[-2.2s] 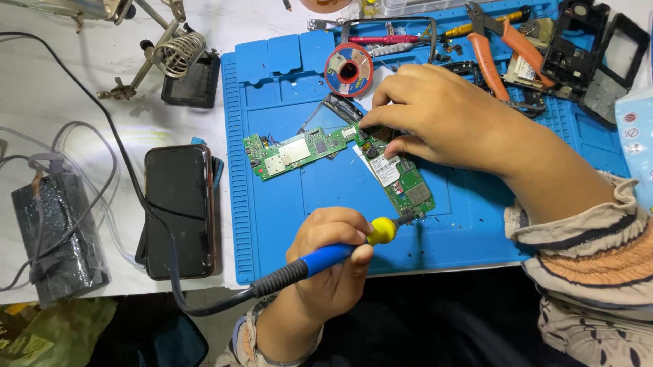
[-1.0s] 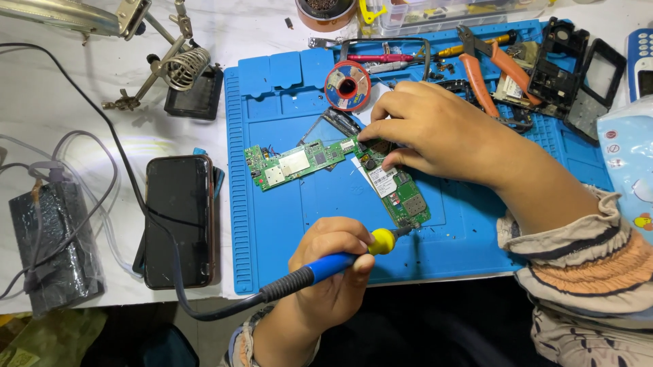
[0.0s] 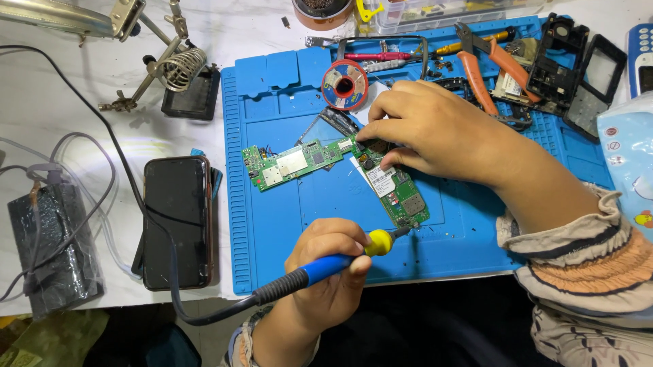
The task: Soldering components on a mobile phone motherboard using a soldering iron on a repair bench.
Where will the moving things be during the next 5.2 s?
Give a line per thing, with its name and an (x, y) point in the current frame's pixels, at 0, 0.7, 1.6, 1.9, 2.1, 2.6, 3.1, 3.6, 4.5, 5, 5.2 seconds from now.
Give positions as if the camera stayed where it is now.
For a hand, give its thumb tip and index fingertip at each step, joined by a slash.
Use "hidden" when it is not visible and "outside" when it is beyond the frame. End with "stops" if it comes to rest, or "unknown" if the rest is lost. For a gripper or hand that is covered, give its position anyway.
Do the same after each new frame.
left hand: (364, 260)/(360, 248) (367, 261)/(361, 250) (367, 262)/(361, 251) (368, 264)/(362, 255) (366, 262)/(360, 254) (367, 264)/(362, 255) (370, 263)/(364, 255) (369, 264)/(363, 255) (341, 254)/(343, 245) stops
right hand: (385, 170)/(365, 138) (387, 170)/(365, 138) (386, 170)/(364, 137) (387, 171)/(366, 138) (387, 169)/(367, 137) (388, 170)/(368, 137) (387, 168)/(367, 137) (388, 170)/(368, 137) (370, 166)/(357, 136) stops

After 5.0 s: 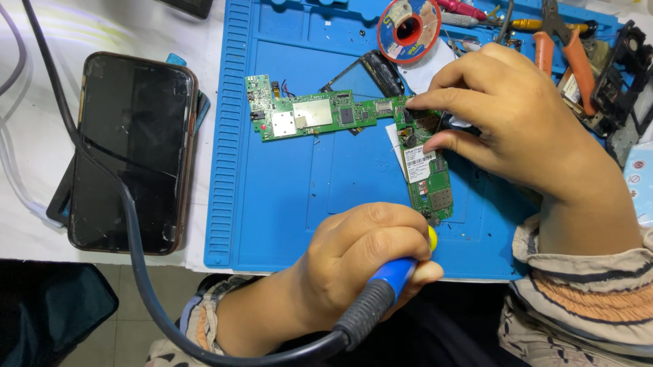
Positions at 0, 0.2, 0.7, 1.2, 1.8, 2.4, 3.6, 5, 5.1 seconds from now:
blue and yellow soldering iron: (398, 271) (392, 275) (397, 274) (394, 270) (386, 313) (365, 288) (404, 270) (424, 275) (427, 276)
thin silver solder wire: hidden hidden hidden hidden hidden (510, 193) (496, 181) (470, 150) (469, 150)
left hand: (436, 265)/(422, 251) (431, 266)/(419, 253) (438, 271)/(427, 251) (435, 269)/(421, 252) (438, 318)/(426, 292) (404, 297)/(395, 265) (431, 278)/(413, 252) (451, 278)/(420, 258) (453, 283)/(424, 260)
right hand: (421, 144)/(415, 101) (423, 142)/(416, 100) (425, 143)/(417, 99) (425, 143)/(419, 103) (570, 145)/(561, 150) (523, 198)/(521, 193) (501, 202)/(503, 202) (478, 188)/(478, 195) (477, 190)/(473, 195)

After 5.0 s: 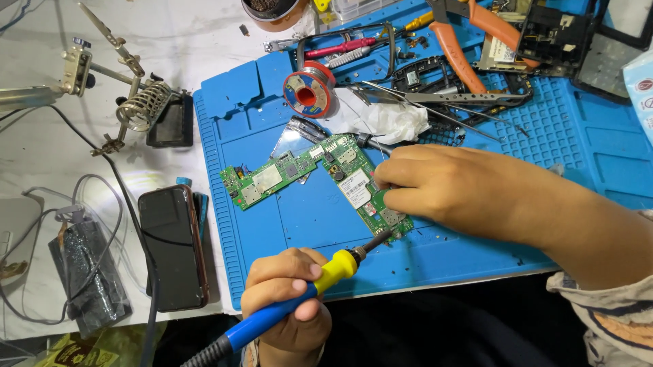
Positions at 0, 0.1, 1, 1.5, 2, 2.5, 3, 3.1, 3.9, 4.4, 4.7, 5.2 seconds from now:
blue and yellow soldering iron: (291, 303) (293, 303) (325, 323) (329, 322) (325, 315) (320, 315) (316, 309) (313, 308) (311, 310) (311, 310) (309, 305) (297, 288)
left hand: (307, 302)/(301, 286) (312, 306)/(304, 288) (340, 331)/(329, 313) (346, 329)/(334, 314) (342, 318)/(330, 305) (335, 318)/(323, 305) (337, 310)/(322, 296) (333, 311)/(319, 295) (330, 314)/(314, 297) (331, 310)/(318, 298) (329, 306)/(313, 292) (309, 290)/(304, 278)
right hand: (414, 193)/(405, 203) (414, 195)/(403, 204) (404, 196)/(417, 208) (407, 195)/(427, 211) (427, 192)/(430, 210) (429, 192)/(434, 214) (428, 193)/(434, 213) (430, 197)/(434, 212) (425, 195)/(434, 214) (428, 196)/(434, 216) (425, 195)/(434, 214) (421, 200)/(429, 211)

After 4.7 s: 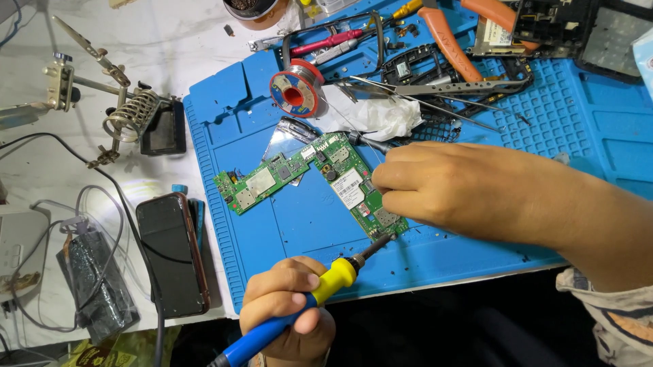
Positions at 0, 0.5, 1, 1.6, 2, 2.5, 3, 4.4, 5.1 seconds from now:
blue and yellow soldering iron: (291, 314) (278, 297) (269, 291) (269, 296) (273, 300) (267, 291) (268, 293) (255, 300) (260, 357)
thin silver solder wire: (379, 161) (379, 160) (382, 161) (378, 159) (378, 158) (378, 159) (377, 159) (393, 166) (385, 175)
left hand: (310, 315)/(296, 299) (289, 300)/(287, 285) (277, 291)/(277, 278) (277, 299)/(276, 282) (283, 303)/(279, 289) (274, 290)/(275, 280) (279, 298)/(275, 282) (264, 304)/(264, 288) (288, 332)/(238, 319)
right hand: (415, 192)/(423, 212) (411, 197)/(419, 209) (421, 193)/(418, 205) (410, 187)/(412, 205) (411, 188)/(413, 206) (414, 188)/(415, 204) (411, 191)/(414, 203) (402, 197)/(418, 183) (296, 354)/(265, 343)

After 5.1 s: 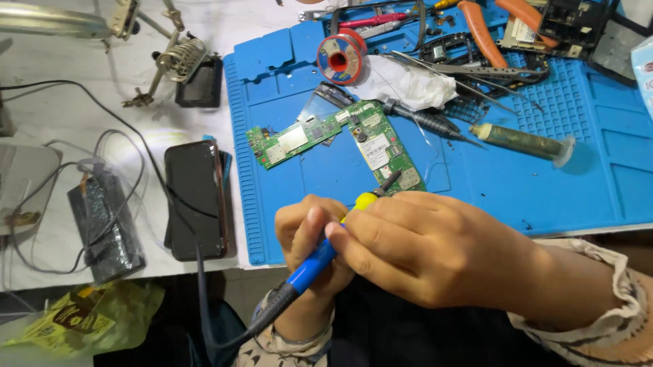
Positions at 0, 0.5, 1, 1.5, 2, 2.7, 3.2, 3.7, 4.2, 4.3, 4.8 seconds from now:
blue and yellow soldering iron: (326, 251) (347, 210) (407, 97) (440, 87) (435, 125) (421, 128) (433, 114) (423, 103) (420, 107) (416, 108) (413, 119)
left hand: (344, 242)/(315, 213) (347, 202)/(328, 171) (347, 182)/(373, 153) (371, 141)/(412, 127) (366, 158)/(391, 138) (368, 155)/(397, 134) (360, 151)/(388, 139) (356, 166)/(389, 145) (357, 165)/(391, 143) (355, 166)/(386, 145) (357, 166)/(386, 146)
right hand: (360, 250)/(337, 235) (362, 185)/(351, 190) (401, 116)/(451, 114) (426, 116)/(433, 109) (417, 141)/(426, 136) (405, 133)/(411, 132) (409, 119)/(418, 121) (404, 118)/(417, 111) (401, 121)/(412, 118) (399, 121)/(409, 118) (398, 130)/(405, 125)

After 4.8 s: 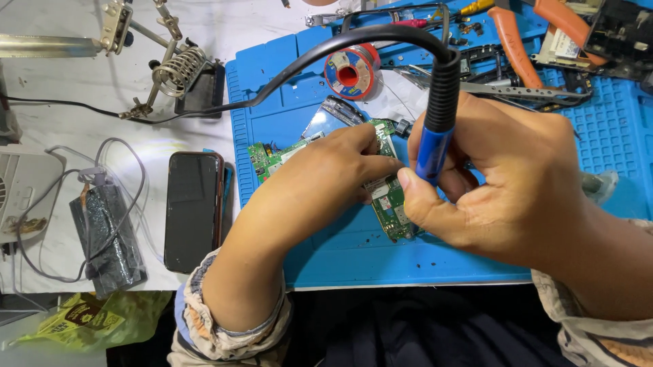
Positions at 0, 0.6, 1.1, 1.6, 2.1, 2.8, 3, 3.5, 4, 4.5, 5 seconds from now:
blue and yellow soldering iron: (431, 163) (426, 164) (422, 169) (430, 169) (426, 177) (425, 178) (427, 178) (426, 181) (422, 188) stops
right hand: (412, 174)/(421, 171) (411, 174)/(419, 171) (409, 176)/(416, 170) (419, 174)/(424, 176) (409, 175)/(414, 173) (410, 178)/(414, 176) (412, 179)/(417, 177) (410, 179)/(415, 178) (399, 189)/(414, 181) (401, 190)/(412, 184) (404, 186)/(412, 184)

